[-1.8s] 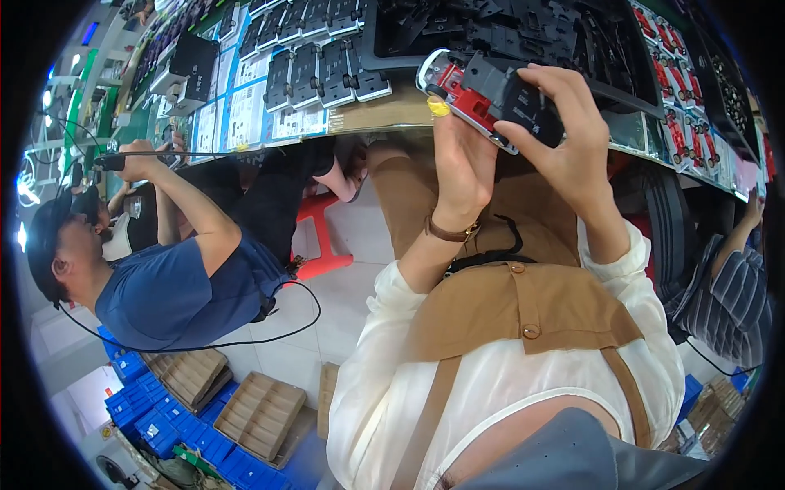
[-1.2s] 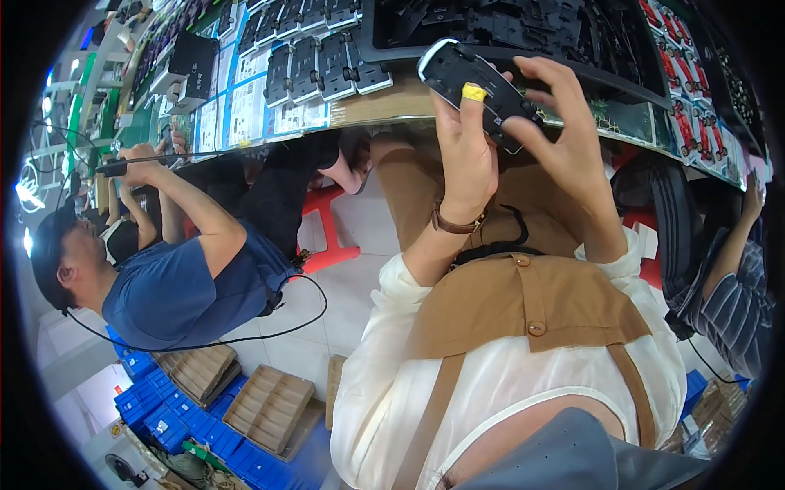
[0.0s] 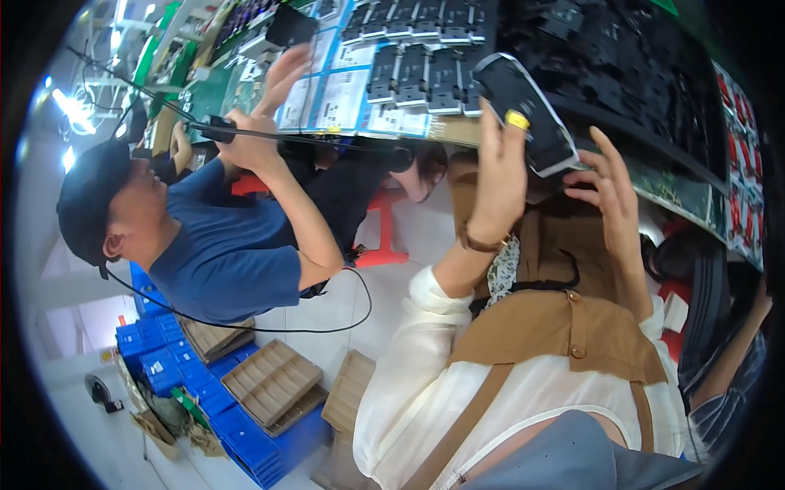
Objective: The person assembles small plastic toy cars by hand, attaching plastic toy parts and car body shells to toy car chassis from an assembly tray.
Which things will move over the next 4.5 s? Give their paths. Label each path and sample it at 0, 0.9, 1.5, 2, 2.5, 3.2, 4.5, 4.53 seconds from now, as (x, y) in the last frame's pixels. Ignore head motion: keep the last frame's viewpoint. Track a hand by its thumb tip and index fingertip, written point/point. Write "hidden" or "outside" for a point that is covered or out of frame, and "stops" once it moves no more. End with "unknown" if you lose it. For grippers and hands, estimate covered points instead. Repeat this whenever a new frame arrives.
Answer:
white toy car with red interior: (527, 113) (342, 36) hidden hidden hidden hidden hidden hidden
black plastic chassis plate: (524, 114) (343, 34) hidden hidden hidden hidden hidden hidden
white toy car with red interior: (733, 209) (733, 209) (733, 209) (733, 209) (730, 209) (741, 208) (564, 153) (564, 153)
left hand: (512, 121)/(494, 91) (332, 41)/(333, 42) (315, 19)/(315, 18) (521, 77)/(532, 65) (641, 185)/(648, 185) (678, 207)/(681, 181) (526, 140)/(563, 121) (526, 140)/(563, 121)
right hand: (598, 176)/(593, 134) (682, 195)/(678, 182) (736, 247)/(744, 243) (726, 246)/(741, 252) (720, 228)/(737, 239) (733, 249)/(750, 249) (638, 80)/(651, 55) (638, 81)/(652, 55)

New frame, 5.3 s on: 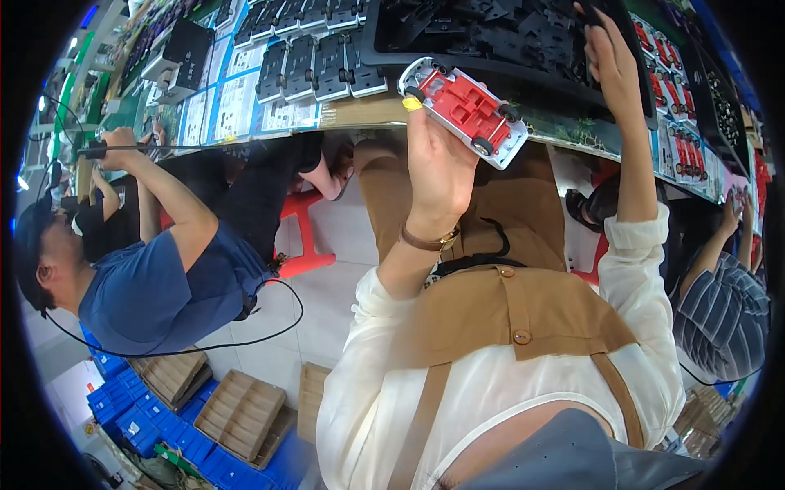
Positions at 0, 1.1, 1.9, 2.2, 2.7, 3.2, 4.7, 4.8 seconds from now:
white toy car with red interior: (464, 110) (480, 114) (466, 113) (460, 113) (459, 110) (463, 116) hidden hidden
black plastic chassis plate: (589, 22) (485, 112) (468, 113) (462, 112) (461, 109) (465, 116) hidden hidden
left hand: (410, 102)/(457, 77) (485, 114)/(477, 89) (459, 105)/(468, 82) (455, 104)/(462, 83) (450, 96)/(456, 80) (452, 104)/(465, 86) (221, 62)/(229, 44) (221, 54)/(224, 46)
right hand: (583, 32)/(584, 15) (500, 141)/(520, 94) (519, 132)/(501, 110) (524, 129)/(501, 111) (523, 131)/(500, 112) (525, 142)/(505, 117) (648, 164)/(648, 156) (655, 169)/(658, 163)

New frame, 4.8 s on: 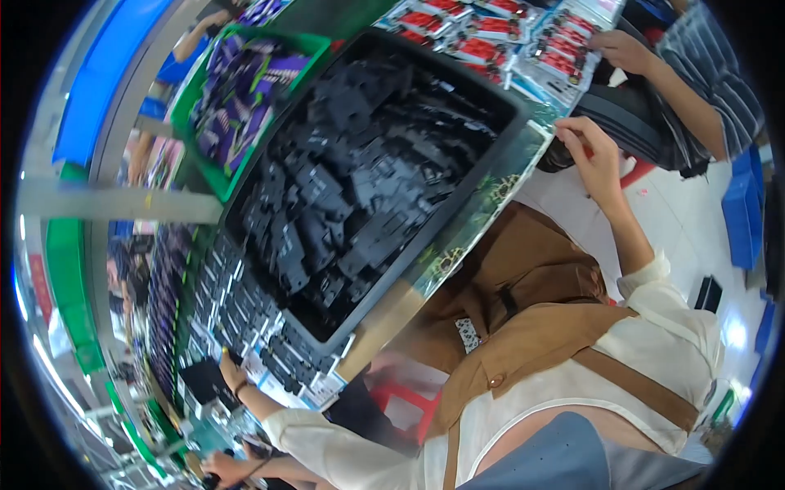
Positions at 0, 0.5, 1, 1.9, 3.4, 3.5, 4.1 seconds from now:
white toy car with red interior: (554, 64) (558, 63) (517, 107) (385, 308) (410, 306) (411, 306) (404, 310)
black plastic chassis plate: hidden hidden hidden (361, 103) (411, 316) (412, 316) (405, 320)
left hand: (229, 357)/(224, 349) (212, 352)/(204, 340) (461, 259)/(454, 198) (358, 365)/(342, 320) (403, 338)/(367, 322) stops
right hand: (567, 131)/(563, 122) (579, 88)/(585, 75) (567, 134)/(575, 109) (350, 106)/(350, 80) (450, 293)/(424, 280) (450, 296)/(425, 280) (454, 290)/(429, 281)

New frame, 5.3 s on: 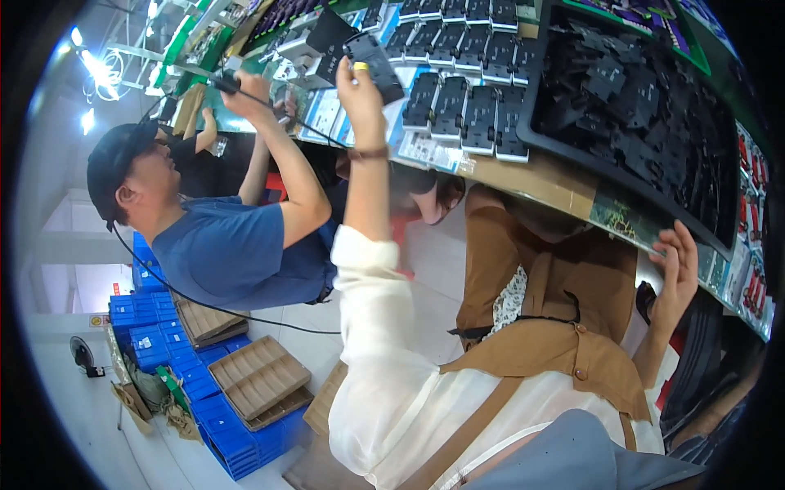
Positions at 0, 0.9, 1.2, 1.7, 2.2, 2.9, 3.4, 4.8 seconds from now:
white toy car with red interior: (750, 288) (750, 288) (750, 288) (749, 292) (641, 200) (614, 214) stops
black plastic chassis plate: hidden hidden hidden hidden hidden hidden (702, 151) (656, 210)
left hand: (359, 64)/(347, 56) (343, 36)/(337, 38) (401, 7)/(403, 1) (653, 242)/(666, 224) (599, 185)/(622, 164) (575, 197)/(601, 174) (578, 202)/(605, 182) (586, 203)/(610, 181)
right hand: (672, 248)/(676, 225) (734, 298)/(738, 293) (728, 303)/(742, 309) (736, 308)/(752, 319) (685, 201)/(703, 184) (717, 132)/(722, 128) (691, 146)/(709, 139) (649, 229)/(669, 198)

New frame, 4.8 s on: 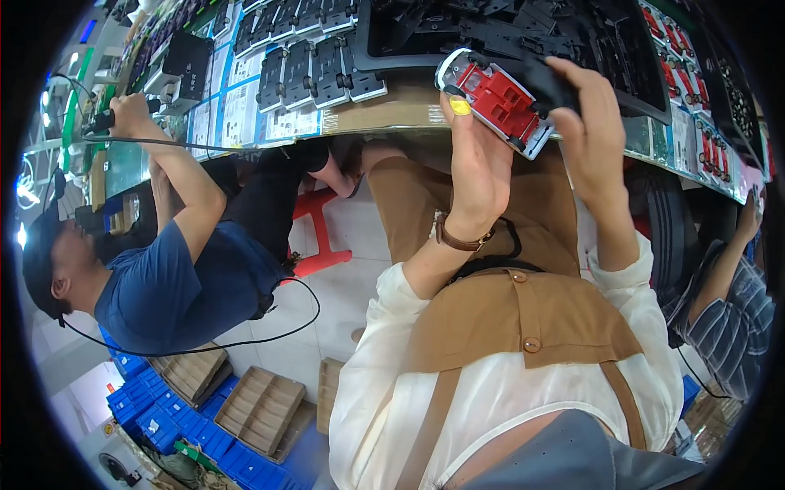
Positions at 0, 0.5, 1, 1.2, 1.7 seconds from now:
white toy car with red interior: (495, 103) (486, 99) (489, 105) (489, 107) (475, 107)
black plastic chassis plate: (547, 83) (487, 94) (490, 105) (490, 107) (476, 107)
left hand: (455, 103)/(480, 73) (497, 116)/(470, 81) (487, 102)/(468, 71) (485, 103)/(465, 73) (465, 100)/(448, 71)
right hand: (546, 107)/(557, 65) (489, 119)/(512, 74) (553, 129)/(528, 110) (532, 136)/(521, 116) (537, 132)/(515, 114)

